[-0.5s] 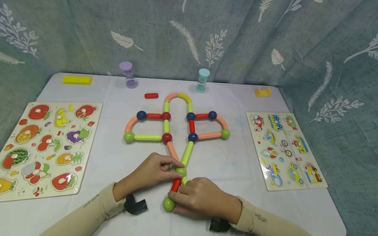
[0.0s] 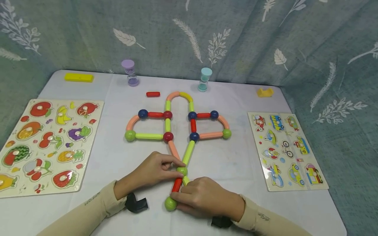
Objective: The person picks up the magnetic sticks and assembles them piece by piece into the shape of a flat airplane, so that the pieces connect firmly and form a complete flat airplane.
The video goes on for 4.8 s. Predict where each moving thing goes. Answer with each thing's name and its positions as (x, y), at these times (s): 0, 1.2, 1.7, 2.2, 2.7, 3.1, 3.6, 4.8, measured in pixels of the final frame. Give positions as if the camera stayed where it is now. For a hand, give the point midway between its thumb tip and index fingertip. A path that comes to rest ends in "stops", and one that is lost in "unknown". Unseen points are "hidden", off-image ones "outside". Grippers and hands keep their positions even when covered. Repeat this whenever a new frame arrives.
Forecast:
short red magnetic stick: (153, 94) (153, 94) (155, 96) (169, 108) (199, 157) (183, 198) (184, 205) (186, 198)
left hand: (176, 171) (175, 171) (175, 171) (175, 171) (163, 185) (163, 200) stops
right hand: (168, 202) (152, 94) (149, 97) (164, 111) (191, 158) (176, 198) (176, 206) (178, 200)

